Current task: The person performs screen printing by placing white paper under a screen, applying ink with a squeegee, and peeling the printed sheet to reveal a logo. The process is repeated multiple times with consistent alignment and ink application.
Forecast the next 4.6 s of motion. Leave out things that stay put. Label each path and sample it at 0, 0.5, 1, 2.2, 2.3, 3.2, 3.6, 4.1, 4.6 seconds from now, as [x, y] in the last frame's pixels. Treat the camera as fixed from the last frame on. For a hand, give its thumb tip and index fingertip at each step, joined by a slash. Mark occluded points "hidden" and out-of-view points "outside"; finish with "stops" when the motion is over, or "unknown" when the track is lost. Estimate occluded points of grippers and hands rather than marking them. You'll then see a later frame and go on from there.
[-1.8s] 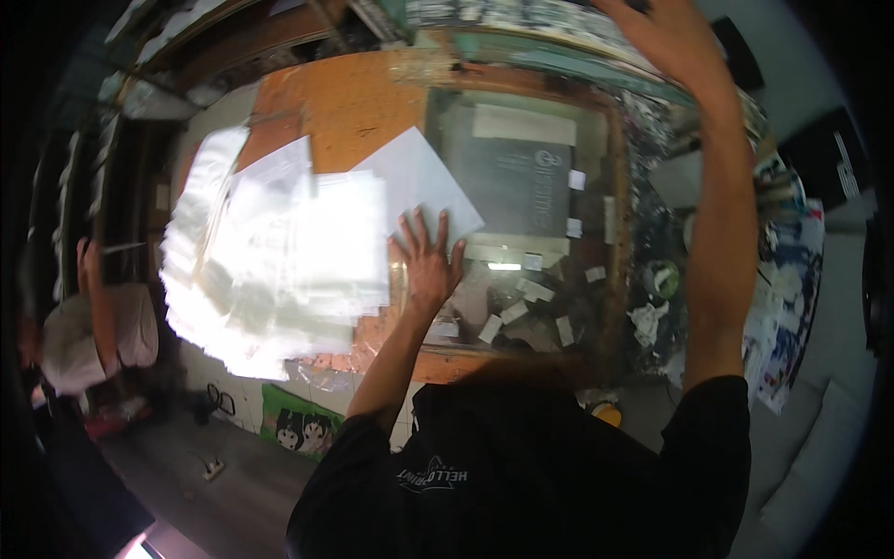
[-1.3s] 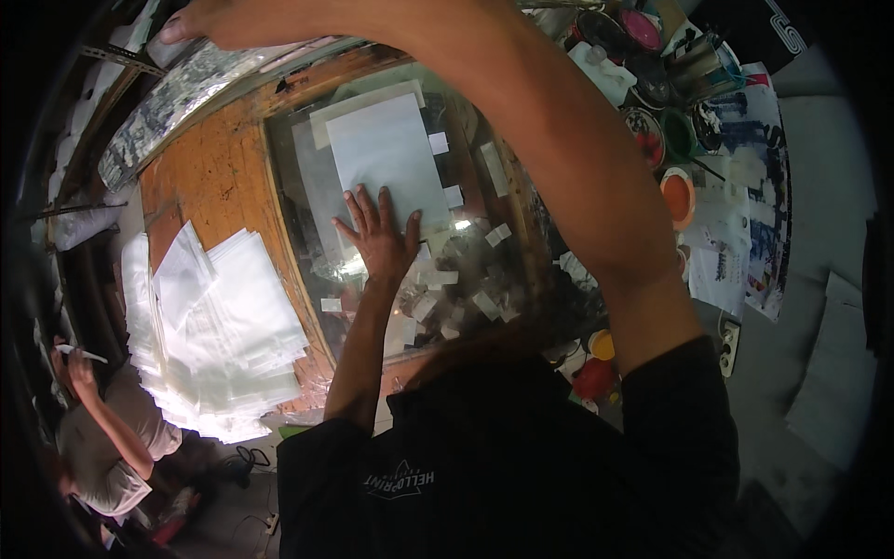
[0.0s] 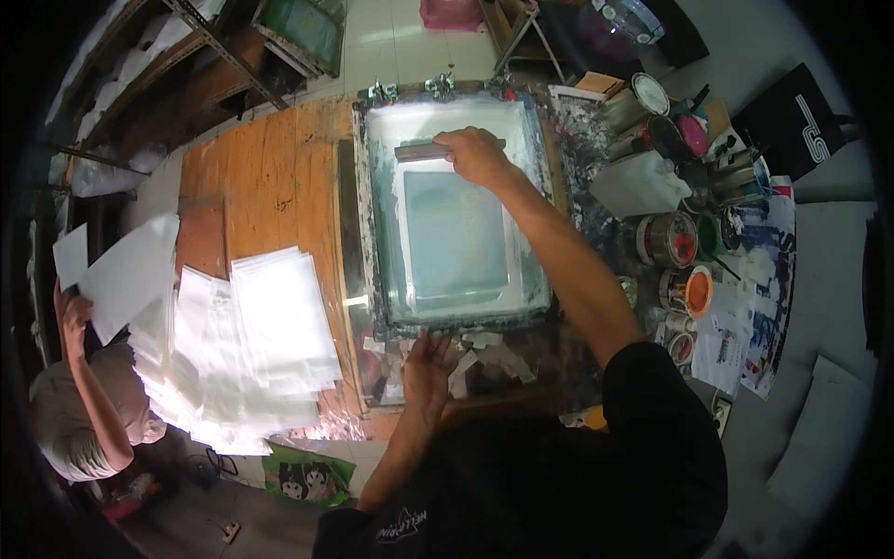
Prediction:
hinged printing screen frame: [455, 212] [455, 212] [474, 216] [457, 86] [458, 78] [439, 119] [465, 146] [458, 216] [458, 216]
squeegee: [444, 148] [457, 300] [463, 303] [443, 29] [446, 21] [428, 75] [413, 121] [465, 277] [450, 228]
white sheet: [285, 321] [285, 321] [285, 321] [287, 321] [326, 316] [461, 232] [467, 244] hidden hidden
left hand: [422, 331]/[431, 325] [417, 332]/[426, 325] [403, 341]/[413, 332] [282, 328]/[261, 316] [358, 322]/[343, 300] [472, 288]/[452, 258] [464, 293]/[442, 262] [412, 325]/[418, 323] [409, 325]/[415, 319]
right hand: [449, 150]/[438, 141] [466, 310]/[450, 291] [451, 309]/[459, 283] [419, 29]/[471, 11] [432, 31]/[486, 25] [447, 58]/[476, 72] [402, 135]/[445, 112] [467, 286]/[447, 257] [454, 229]/[435, 202]

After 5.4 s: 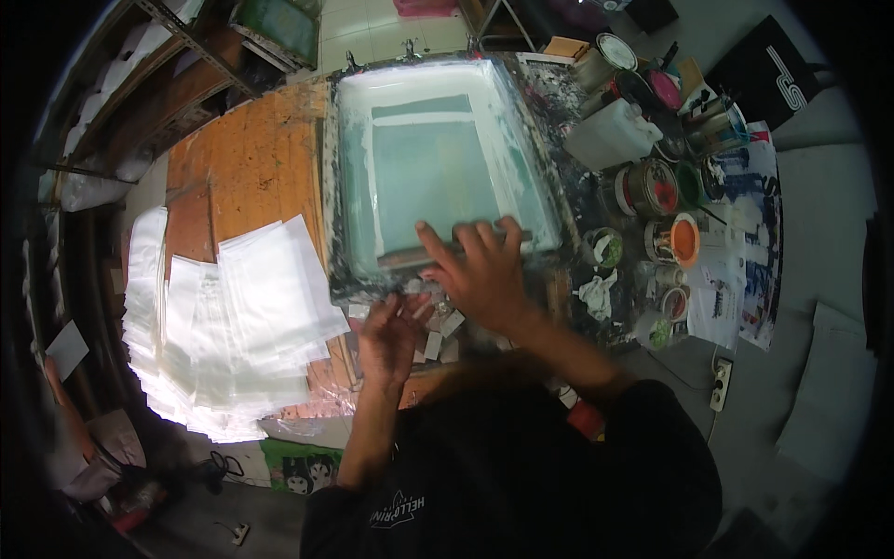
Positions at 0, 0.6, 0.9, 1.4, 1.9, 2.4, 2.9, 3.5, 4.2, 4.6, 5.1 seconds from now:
hinged printing screen frame: [436, 170] [434, 55] [355, 50] [400, 45] [445, 62] [434, 107] [432, 176] [432, 176] [448, 156] [420, 108] [403, 49]
squeegee: [450, 250] hidden hidden hidden [398, 2] [383, 63] [434, 120] [437, 216] [447, 205] [400, 42] outside
white sheet: hidden [443, 195] [326, 200] [212, 226] [212, 226] [212, 226] [212, 226] [212, 226] [212, 226] [212, 226] hidden
white sheet: [282, 286] [282, 286] [282, 286] [365, 229] [447, 185] [457, 203] hidden hidden hidden [448, 184] [223, 224]
left hand: [385, 300]/[395, 298] [397, 155]/[392, 151] [260, 206]/[259, 204] [399, 260]/[379, 233] [451, 238]/[433, 212] [444, 254]/[425, 225] [396, 291]/[405, 288] [395, 302]/[405, 296] [362, 276]/[371, 262] [376, 162]/[370, 152] [198, 254]/[187, 255]
right hand: [431, 268]/[421, 227] outside/[444, 9] outside outside outside/[446, 13] [379, 67]/[413, 45] [436, 128]/[424, 117] [445, 229]/[426, 214] [404, 222]/[436, 188] [383, 30]/[451, 50] outside

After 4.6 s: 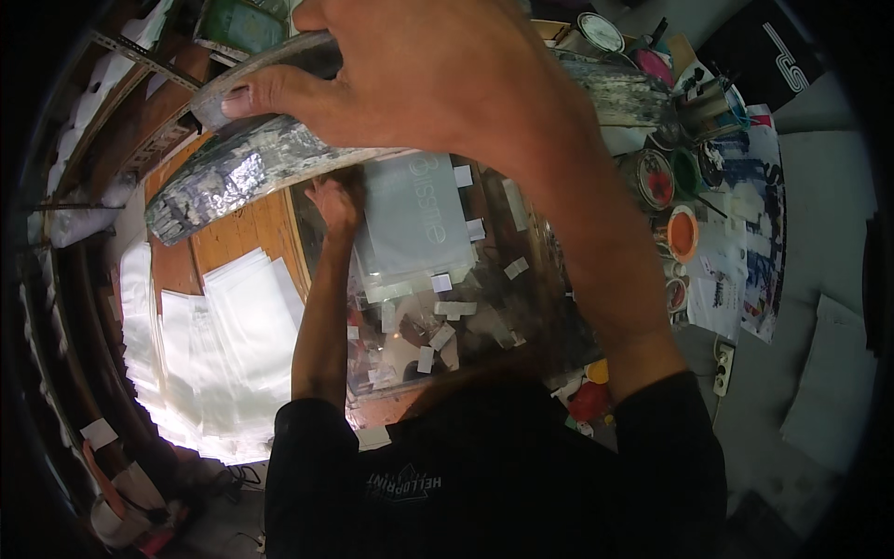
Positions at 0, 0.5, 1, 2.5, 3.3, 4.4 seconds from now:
hinged printing screen frame: [377, 126] [351, 58] [358, 91] [418, 193] [409, 182] [391, 178]
squeegee: [328, 67] outside hidden [409, 246] [410, 213] [377, 130]
white sheet: [415, 212] [198, 264] [157, 408] stops
white sheet: [258, 321] [258, 321] [354, 222] hidden hidden [424, 231]
left hand: [350, 172]/[343, 162] [184, 286]/[174, 287] [405, 234]/[380, 210] [392, 310]/[371, 273] [380, 302]/[399, 299] [326, 204]/[335, 194]
right hand: [305, 56]/[392, 64] [286, 12]/outside [274, 58]/[371, 33] [370, 262]/[392, 218] [416, 216]/[393, 189] [346, 138]/[382, 83]

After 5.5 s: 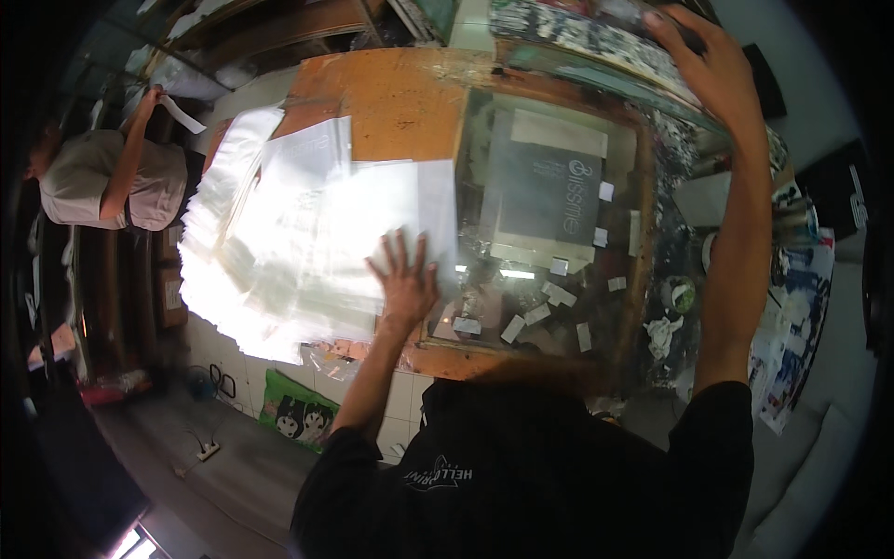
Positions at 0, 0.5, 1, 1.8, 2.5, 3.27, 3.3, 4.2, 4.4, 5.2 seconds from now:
hinged printing screen frame: [608, 67] [614, 74] [601, 74] [554, 180] [554, 180] [580, 127] [543, 120] [596, 62] [599, 77] [610, 127]
squeegee: [654, 24] [625, 22] [616, 28] [575, 113] [548, 261] [620, 74] [579, 57] [649, 27] [642, 38] [611, 85]
white sheet: [408, 226] [582, 183] [583, 197] hidden hidden [554, 205] [525, 208] [315, 127] stops
white sheet: hidden [397, 216] [397, 216] [397, 216] [397, 216] [397, 216] [397, 216] [458, 206] [543, 186] [570, 200]
left hand: [433, 263]/[423, 235] [563, 233]/[555, 203] [555, 251]/[549, 221] [499, 272]/[506, 275] [496, 275]/[504, 273] [495, 141]/[487, 123] [501, 144]/[494, 128] [484, 248]/[473, 218] [555, 229]/[549, 198] [560, 254]/[550, 220]
right hand: [649, 24]/[665, 20] [651, 31]/[656, 51] [641, 39]/[656, 68] [576, 122]/[569, 113] [554, 275]/[546, 256] [600, 72]/[627, 63] [609, 66]/[633, 69] [635, 26]/[662, 43] [615, 26]/[653, 48] [606, 88]/[625, 91]

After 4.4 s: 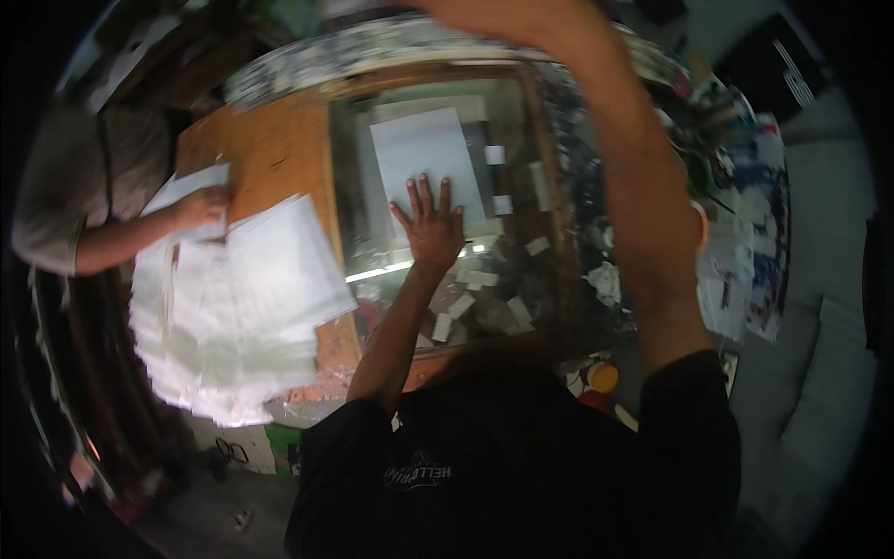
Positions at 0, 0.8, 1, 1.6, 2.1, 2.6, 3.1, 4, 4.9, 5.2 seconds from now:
hinged printing screen frame: [433, 45] [457, 95] [464, 153] [448, 160] [448, 160] [453, 141] [439, 46] [418, 27] [456, 57] [458, 156]
squeegee: outside [415, 55] [464, 217] [453, 209] [441, 111] [466, 205] outside hidden outside [462, 195]
white sheet: [427, 175] [454, 182] hidden hidden hidden hidden [453, 162] [179, 100] stops
white sheet: [291, 266] [291, 266] [291, 266] [291, 266] [291, 266] [291, 266] [291, 266] [391, 199] [452, 177] hidden
left hand: [457, 212]/[441, 183] [459, 242]/[439, 210] [399, 275]/[406, 252] [403, 264]/[418, 273] [402, 267]/[420, 278] [398, 272]/[399, 264] [401, 136]/[398, 131] [426, 228]/[403, 200] [466, 233]/[450, 204] [389, 284]/[403, 264]
right hand: outside [403, 63]/[444, 52] [440, 221]/[453, 188] [454, 212]/[437, 187] [443, 121]/[427, 97] [437, 228]/[436, 174] outside outside [416, 2]/[451, 12] [461, 197]/[455, 167]

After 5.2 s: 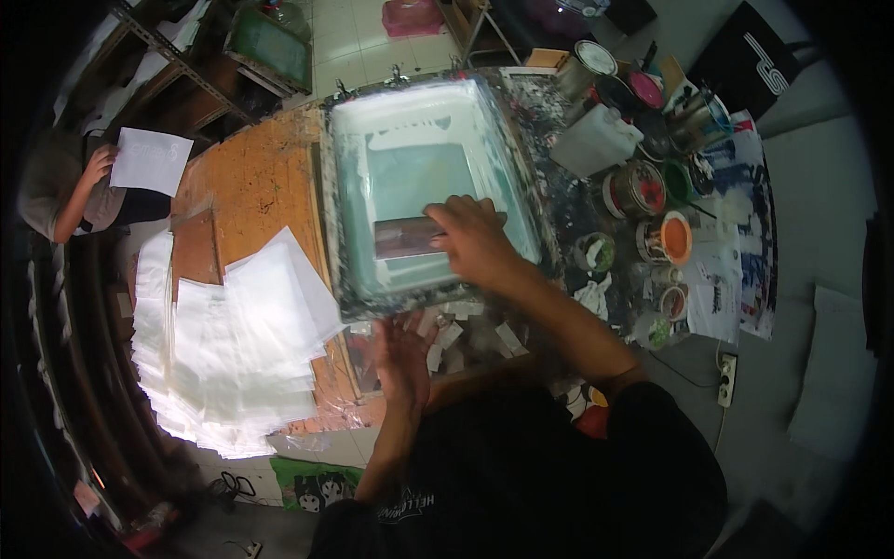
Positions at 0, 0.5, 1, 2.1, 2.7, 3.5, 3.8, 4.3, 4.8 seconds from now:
hinged printing screen frame: [430, 193] [422, 199] [422, 199] [399, 100] [392, 70] [375, 100] [426, 149] [422, 195] [422, 195]
squeegee: [436, 232] [413, 141] [438, 281] [341, 51] [364, 28] [348, 57] [393, 163] [436, 260] [412, 161]
white sheet: hidden hidden hidden [426, 204] [140, 125] stops
white sheet: [282, 296] [282, 296] [282, 296] [282, 296] [327, 273] [429, 212] [435, 239] hidden hidden
left hand: [375, 322]/[388, 302] [384, 319]/[402, 311] [389, 313]/[399, 309] [370, 186]/[369, 183] [368, 295]/[343, 274] [447, 268]/[431, 243] [423, 282]/[398, 251] [391, 305]/[406, 310] [389, 306]/[407, 311]
right hand: [435, 234]/[426, 205] [416, 145]/[406, 140] [449, 291]/[430, 273] [347, 34]/[416, 56] [347, 35]/[407, 7] [369, 35]/[383, 38] [361, 173]/[395, 145] [442, 259]/[416, 236] [420, 165]/[397, 145]

